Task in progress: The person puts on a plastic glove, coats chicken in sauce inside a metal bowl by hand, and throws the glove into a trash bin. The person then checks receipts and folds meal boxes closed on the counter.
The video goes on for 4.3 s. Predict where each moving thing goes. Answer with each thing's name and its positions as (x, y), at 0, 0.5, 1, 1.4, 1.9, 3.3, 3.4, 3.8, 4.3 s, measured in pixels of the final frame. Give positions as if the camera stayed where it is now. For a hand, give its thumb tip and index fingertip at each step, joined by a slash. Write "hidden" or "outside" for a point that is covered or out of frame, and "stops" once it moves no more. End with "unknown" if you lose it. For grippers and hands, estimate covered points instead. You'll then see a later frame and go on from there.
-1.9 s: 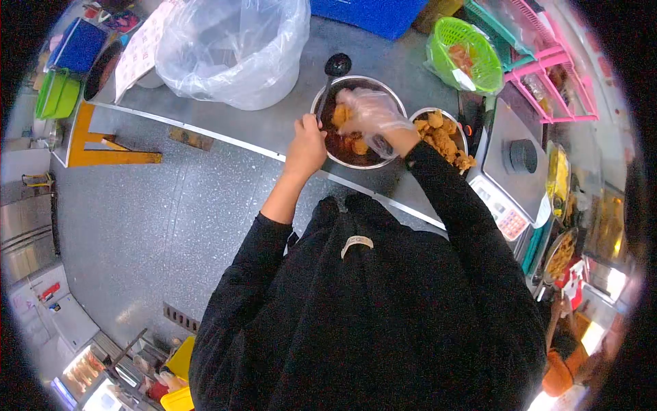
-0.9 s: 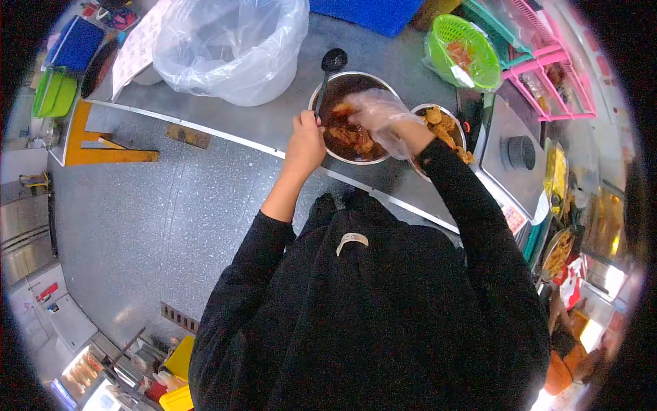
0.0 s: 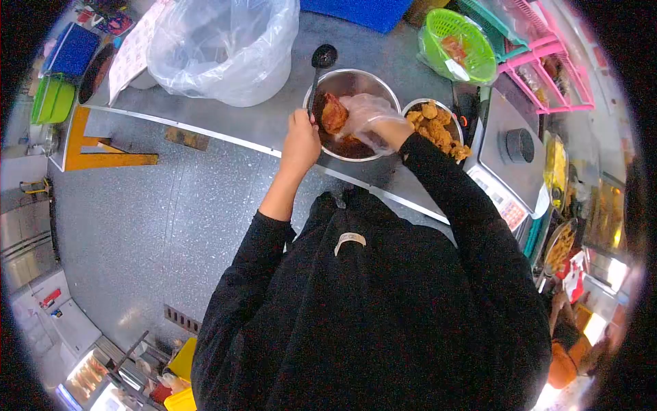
large metal mixing bowl: (353, 115) (351, 115) (349, 116) (350, 116) (349, 116) (352, 119) (353, 119) (358, 133) (456, 273)
black ladle: (316, 77) (328, 85) (316, 81) (316, 83) (312, 81) (323, 83) (319, 82) (317, 91) (469, 221)
sauced chicken pieces: (335, 116) (336, 117) (339, 118) (328, 123) (337, 123) (335, 122) (336, 119) (349, 139) (447, 269)
clear plastic glove: (368, 116) (374, 116) (380, 116) (353, 117) (375, 123) (370, 121) (375, 115) (408, 156) (473, 284)
left hand: (313, 126)/(308, 118) (319, 129)/(309, 123) (318, 130)/(310, 125) (318, 128)/(310, 122) (316, 127)/(309, 121) (321, 138)/(317, 123) (319, 138)/(316, 121) (318, 152)/(316, 134) (426, 265)/(434, 255)
right hand: (346, 136)/(346, 110) (357, 133)/(354, 110) (358, 120)/(361, 105) (340, 138)/(341, 118) (360, 126)/(347, 105) (360, 141)/(342, 102) (359, 125)/(347, 89) (387, 155)/(379, 150) (462, 273)/(469, 261)

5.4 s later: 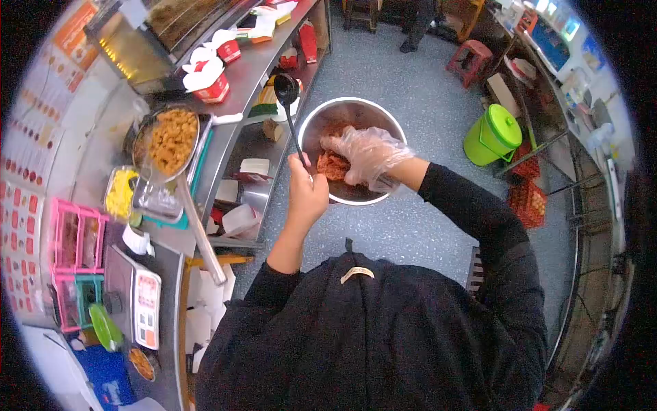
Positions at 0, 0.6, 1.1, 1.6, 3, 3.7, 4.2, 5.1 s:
large metal mixing bowl: (352, 151) (314, 41) (257, 27) (216, 23) (211, 22) (206, 28) stops
black ladle: (292, 119) (269, 40) (222, 36) (193, 30) stops
sauced chicken pieces: (334, 160) (310, 54) (260, 46) (221, 32) (218, 45) (214, 35) stops
clear plastic glove: (370, 155) (334, 20) (275, 18) (219, 9) (208, 30) (205, 5) (212, 19) (213, 11)
left hand: (316, 174)/(307, 157) (299, 60)/(288, 56) (254, 39)/(244, 39) (221, 28)/(214, 31) stops
right hand: (355, 182)/(334, 142) (326, 32)/(302, 24) (267, 25)/(264, 26) (220, 16)/(212, 21) (216, 32)/(208, 38) (210, 11)/(201, 18) (217, 24)/(214, 27) (217, 15)/(213, 21)

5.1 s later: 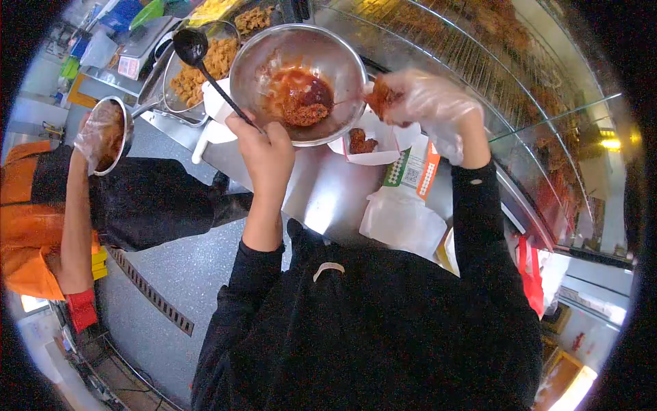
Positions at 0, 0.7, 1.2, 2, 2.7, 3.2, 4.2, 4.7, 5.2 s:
large metal mixing bowl: (298, 85) (329, 78) (341, 80) (362, 86) (372, 90) (379, 84) (370, 81) (378, 84) (372, 83)
black ladle: (214, 83) (257, 68) (284, 69) (336, 98) (337, 105) (330, 89) (303, 83) (327, 110) (325, 101)
sauced chicken pieces: (304, 111) (325, 95) (330, 105) (364, 139) stops
clear plastic glove: (431, 105) (382, 81) (366, 94) (409, 118) (407, 107) (401, 117) (389, 95) (397, 114) (407, 126)
left hand: (268, 125)/(249, 114) (298, 117)/(282, 105) (307, 114)/(290, 95) (318, 115)/(321, 106) (326, 114)/(328, 103) (326, 106)/(321, 91) (316, 106)/(303, 107) (328, 107)/(321, 80) (319, 114)/(320, 100)
right hand: (394, 118)/(384, 107) (346, 95)/(330, 69) (348, 115)/(325, 93) (368, 127)/(362, 109) (371, 87)/(369, 82) (368, 112)/(366, 102) (363, 94)/(355, 83) (368, 118)/(364, 109) (377, 118)/(373, 114)

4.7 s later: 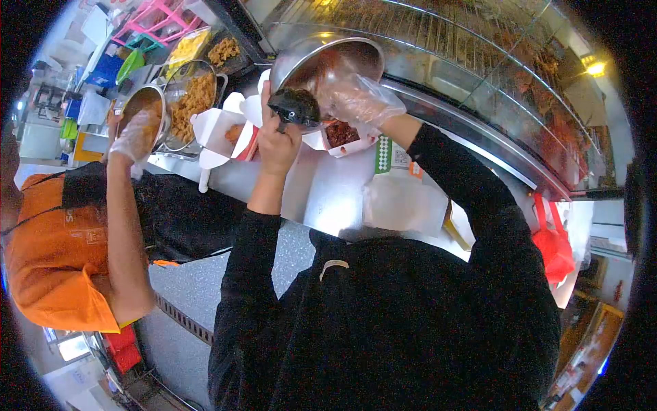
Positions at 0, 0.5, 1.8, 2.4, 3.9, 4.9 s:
large metal mixing bowl: (327, 79) (325, 80) (255, 104) (253, 173) (67, 230) (93, 140)
black ladle: (288, 116) (288, 109) (175, 143) (182, 182) (61, 240) (93, 135)
clear plastic glove: (359, 101) (373, 109) (361, 100) (347, 75) (72, 210) (95, 134)
left hand: (290, 114)/(275, 92) (286, 122)/(283, 109) (239, 155)/(220, 155) (235, 217)/(218, 214) (71, 241)/(68, 241) (90, 146)/(90, 146)
right hand: (333, 113)/(328, 106) (342, 110)/(338, 108) (324, 108)/(319, 101) (310, 97)/(308, 93) (75, 220)/(75, 218) (93, 140)/(94, 137)

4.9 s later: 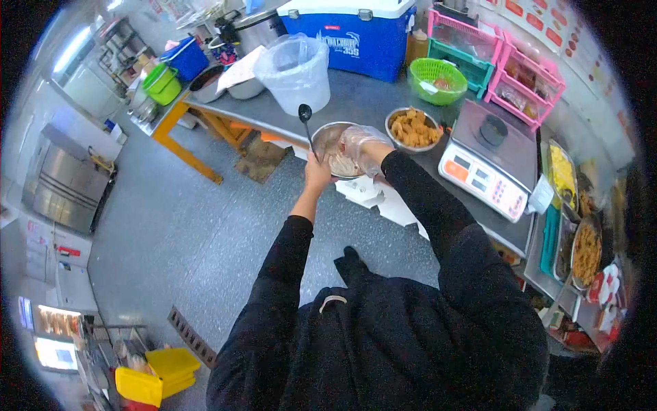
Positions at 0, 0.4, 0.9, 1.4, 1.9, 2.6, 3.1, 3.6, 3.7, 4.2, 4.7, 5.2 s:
large metal mixing bowl: (340, 150) (352, 112) (358, 108) stops
black ladle: (308, 129) (334, 96) (347, 121) (350, 125) stops
clear plastic glove: (362, 144) (361, 110) (373, 102) (368, 107) (358, 105) (355, 101) (359, 96) (172, 190) (147, 224) (116, 339) (119, 367) hidden
left hand: (328, 158)/(321, 155) (338, 113)/(334, 117) (335, 117)/(328, 120) (350, 100)/(349, 102) (346, 94)/(345, 94) (331, 106)/(329, 105) (269, 127)/(272, 124) (158, 301)/(160, 301) (153, 315)/(154, 316) (209, 395)/(214, 394) (190, 354)/(195, 352) (159, 364)/(165, 368)
right hand: (349, 151)/(348, 144) (348, 113)/(351, 113) (357, 105)/(361, 106) (360, 115)/(362, 115) (348, 101)/(351, 106) (374, 94)/(373, 88) (371, 82)/(372, 83) (171, 174)/(175, 174) (144, 208)/(148, 205) (114, 331)/(116, 332) (112, 361)/(116, 364) (101, 395)/(103, 399)

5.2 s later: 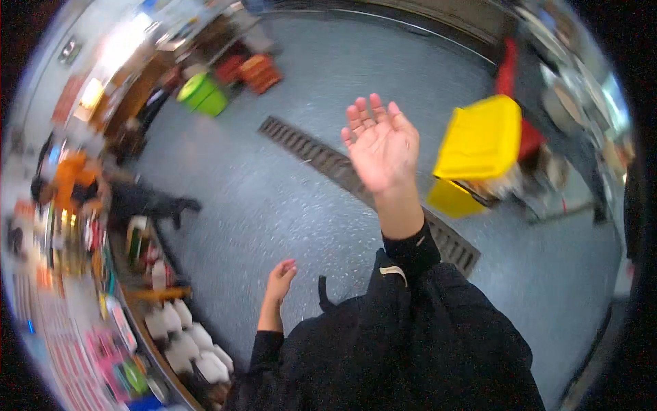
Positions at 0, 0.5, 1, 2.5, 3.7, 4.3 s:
left hand: (295, 269)/(293, 261) (204, 352)/(204, 348) outside outside outside outside
right hand: (392, 107)/(373, 100) (110, 388)/(101, 388) (122, 396)/(125, 399) (109, 398)/(108, 397) (102, 370)/(102, 370) (95, 373)/(95, 371)

